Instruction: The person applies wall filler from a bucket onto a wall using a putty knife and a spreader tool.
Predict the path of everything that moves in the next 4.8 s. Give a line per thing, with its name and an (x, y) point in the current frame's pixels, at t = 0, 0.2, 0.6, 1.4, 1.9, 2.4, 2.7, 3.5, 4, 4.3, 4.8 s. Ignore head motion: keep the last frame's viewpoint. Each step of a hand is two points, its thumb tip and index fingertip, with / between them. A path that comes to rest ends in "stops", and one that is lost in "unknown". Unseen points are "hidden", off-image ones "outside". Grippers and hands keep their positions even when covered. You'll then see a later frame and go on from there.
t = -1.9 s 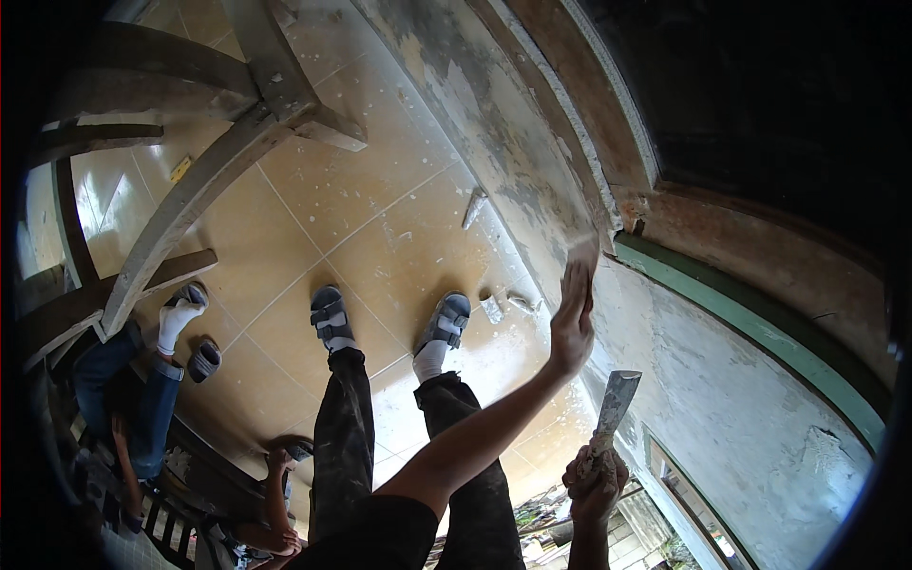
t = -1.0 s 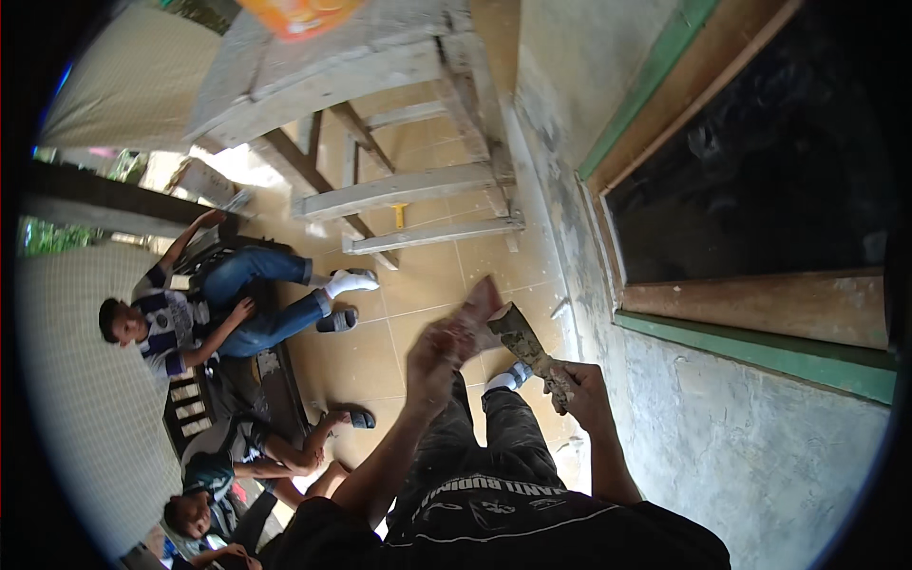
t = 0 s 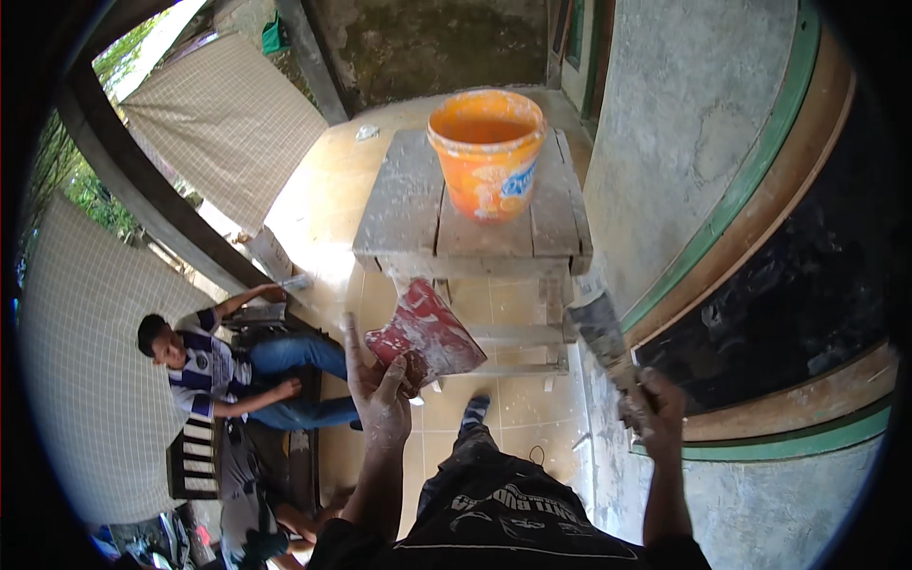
red plastic spreader: (428, 333) (361, 177) (455, 80) (454, 92) (455, 99) (439, 81) (396, 81) (591, 293) (637, 340) (655, 401) (631, 434)
metal putty knife: (616, 359) (643, 209) (558, 144) (523, 201) (510, 215) (556, 178) (582, 208) (659, 347) (698, 440) (663, 463) (667, 460)
orange bucket: (487, 152) (487, 152) (500, 161) (512, 183) (516, 195) (486, 160) (478, 154) stops
left hand: (402, 358)/(360, 319) (357, 210)/(336, 182) (450, 112)/(436, 79) (456, 146)/(392, 95) (445, 165)/(395, 108) (436, 115)/(419, 87) (386, 105)/(380, 85) (565, 284)/(580, 240) (606, 337)/(625, 306) (613, 392)/(633, 377) (615, 424)/(630, 403)
right hand: (629, 392)/(624, 378) (662, 254)/(664, 227) (590, 174)/(597, 143) (538, 243)/(537, 224) (532, 258)/(528, 238) (593, 210)/(597, 190) (606, 238)/(593, 227) (665, 396)/(674, 379) (680, 480)/(686, 468) (667, 491)/(648, 492) (657, 491)/(671, 482)

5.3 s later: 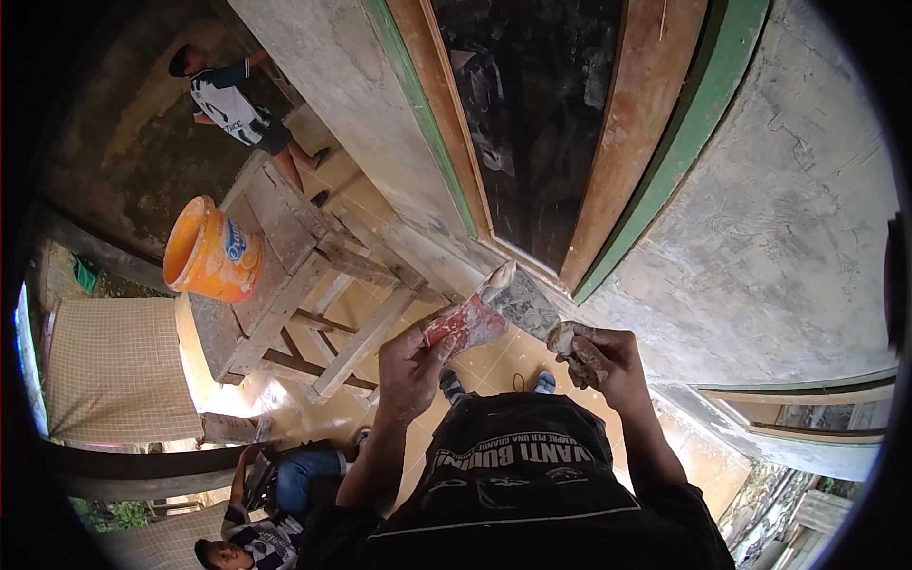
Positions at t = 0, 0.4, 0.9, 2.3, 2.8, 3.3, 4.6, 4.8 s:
red plastic spreader: (467, 325) (471, 319) (483, 327) (506, 286) (508, 280) (519, 281) (562, 322) (504, 281)
metal putty knife: (544, 321) (548, 320) (551, 302) (600, 373) (608, 380) (614, 386) stops
left hand: (445, 340)/(445, 310) (445, 336)/(443, 306) (459, 332)/(458, 309) (510, 296)/(507, 291) (514, 295)/(509, 284) (529, 294)/(523, 283) (560, 333)/(556, 321) (514, 292)/(505, 283)
right hand: (577, 339)/(564, 351) (579, 331)/(565, 339) (576, 328)/(572, 314) (605, 372)/(604, 382) (612, 378)/(614, 390) (618, 386)/(619, 395) stops

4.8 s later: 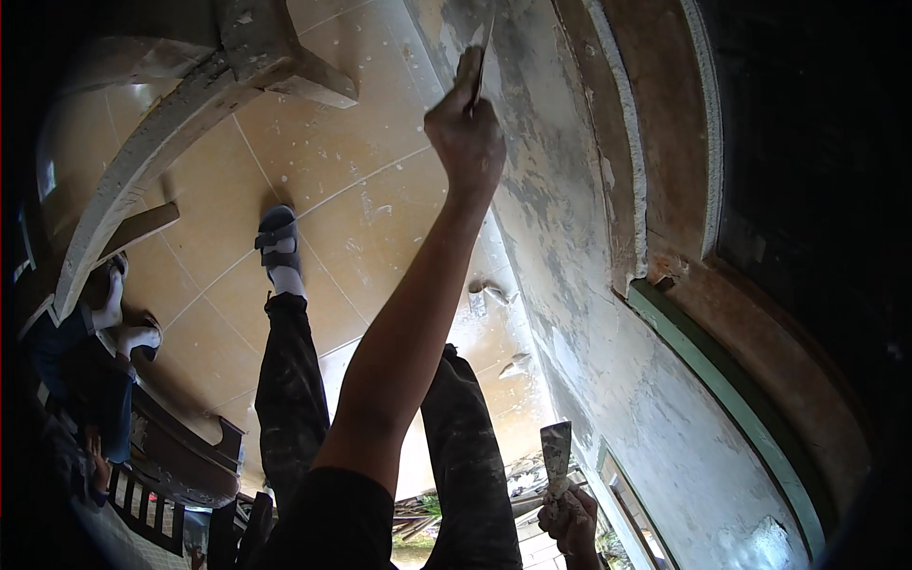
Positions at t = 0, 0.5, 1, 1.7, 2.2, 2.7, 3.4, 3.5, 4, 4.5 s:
red plastic spreader: (482, 60) (507, 153) (497, 203) (566, 165) outside hidden hidden hidden hidden hidden
metal putty knife: (557, 470) (566, 475) (567, 476) (573, 471) outside hidden hidden hidden hidden hidden
left hand: (485, 107)/(479, 68) (501, 209)/(499, 166) (497, 228)/(493, 193) (565, 242)/(563, 206) outside unknown
right hand: (568, 493)/(552, 493) (577, 497)/(562, 497) (578, 499)/(561, 497) (584, 497)/(569, 494) outside unknown

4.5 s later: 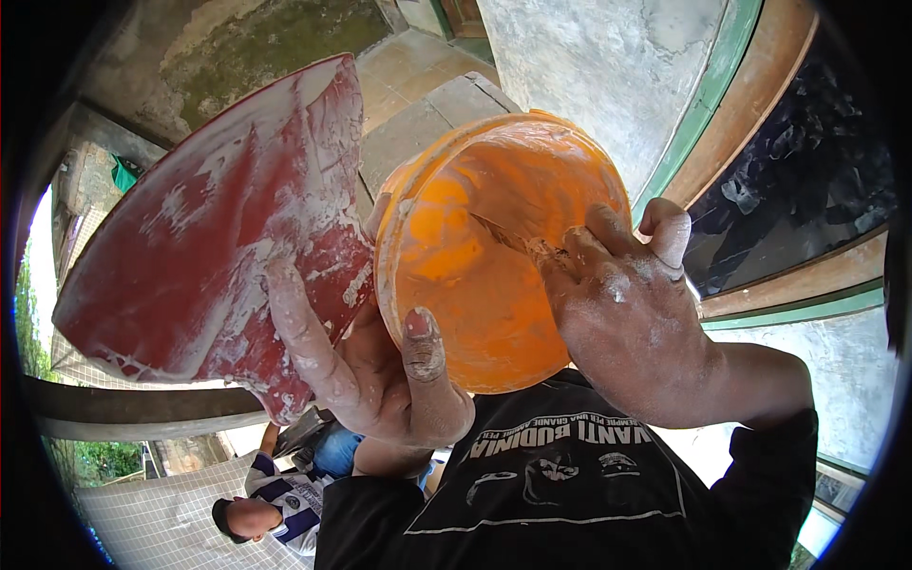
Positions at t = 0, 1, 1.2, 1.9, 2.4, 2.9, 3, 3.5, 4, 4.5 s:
red plastic spreader: (235, 242) (245, 175) (209, 233) (657, 404) (692, 428) (644, 390) (635, 386) (633, 359) (654, 288) (651, 303)
metal putty knife: (534, 249) (625, 240) (648, 250) (746, 357) (750, 403) (732, 411) (728, 425) (727, 426) (732, 411) (734, 414)
orange bucket: (496, 252) (396, 186) (401, 190) (401, 190) (401, 190) (401, 190) (401, 190) hidden hidden hidden
left hand: (411, 310)/(273, 255) (263, 216)/(243, 191) (229, 293)/(206, 267) (642, 425)/(603, 362) (679, 441)/(681, 421) (631, 396)/(631, 381) (622, 387)/(622, 376) (625, 361)/(625, 356) (656, 300)/(652, 290) (646, 311)/(646, 299)
right hand: (591, 298)/(576, 278) (681, 282)/(646, 270) (679, 299)/(641, 288) (749, 386)/(747, 375) (751, 423)/(746, 421) (736, 431)/(737, 423) (733, 439)/(730, 439) (725, 441)/(728, 440) (731, 419)/(737, 423) (737, 421)/(739, 425)

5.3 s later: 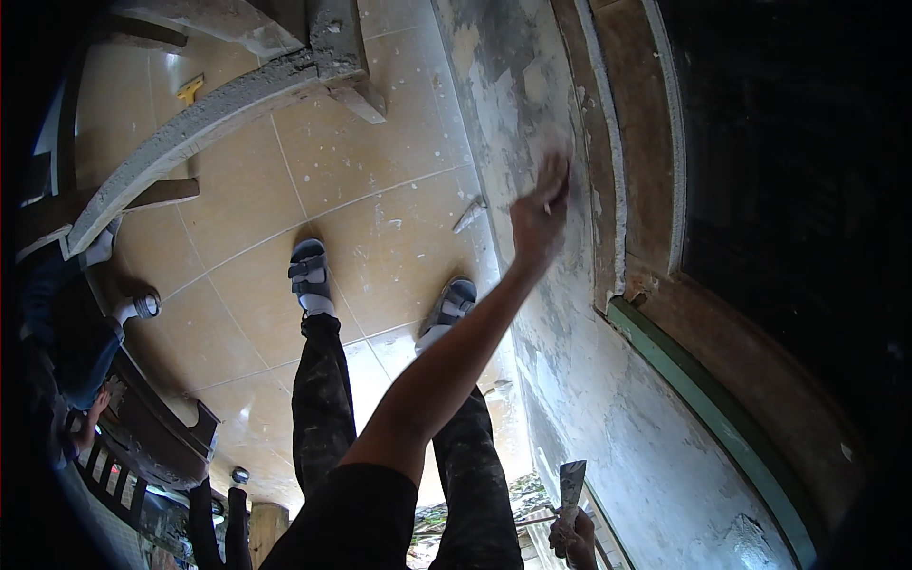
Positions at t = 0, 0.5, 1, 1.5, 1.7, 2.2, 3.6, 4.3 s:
red plastic spreader: (556, 160) (535, 82) (513, 117) (493, 162) (539, 91) (541, 124) hidden hidden
left hand: (556, 199)/(558, 165) (544, 139)/(539, 102) (518, 173)/(515, 140) (494, 192)/(487, 156) (546, 147)/(544, 114) (536, 176)/(538, 146) unknown

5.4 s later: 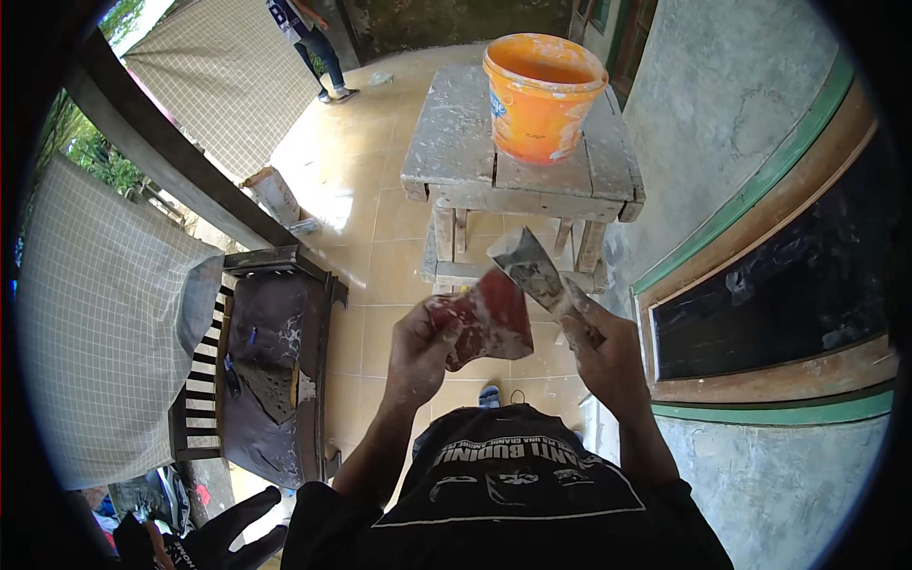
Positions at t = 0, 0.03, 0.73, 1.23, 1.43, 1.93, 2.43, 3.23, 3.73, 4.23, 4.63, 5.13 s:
red plastic spreader: (486, 319) (478, 311) (480, 273) (399, 107) (447, 26) (517, 24) (528, 33) (520, 46) (518, 58) (506, 33) (509, 31) (589, 206)
metal putty knife: (549, 288) (549, 292) (553, 265) (656, 148) (658, 93) (596, 92) (585, 118) (580, 111) (585, 133) (624, 134) (621, 239) (655, 307)
orange bucket: (542, 97) (542, 97) (542, 97) (542, 97) (542, 97) (570, 95) (581, 100) (578, 98) (585, 112) (569, 88) stops
left hand: (460, 321)/(467, 304) (452, 315)/(458, 298) (447, 264)/(454, 255) (377, 113)/(356, 89) (434, 45)/(420, 28) (528, 58)/(482, 6) (555, 82)/(483, 21) (539, 101)/(477, 37) (524, 125)/(487, 47) (519, 62)/(494, 26) (484, 40)/(485, 24) (561, 191)/(585, 146)
right hand: (563, 336)/(566, 309) (565, 335)/(568, 307) (584, 303)/(574, 275) (672, 192)/(667, 156) (685, 131)/(688, 92) (636, 113)/(627, 88) (621, 150)/(614, 143) (598, 153)/(598, 142) (598, 170)/(596, 160) (646, 167)/(652, 156) (641, 258)/(626, 242) (633, 328)/(661, 303)

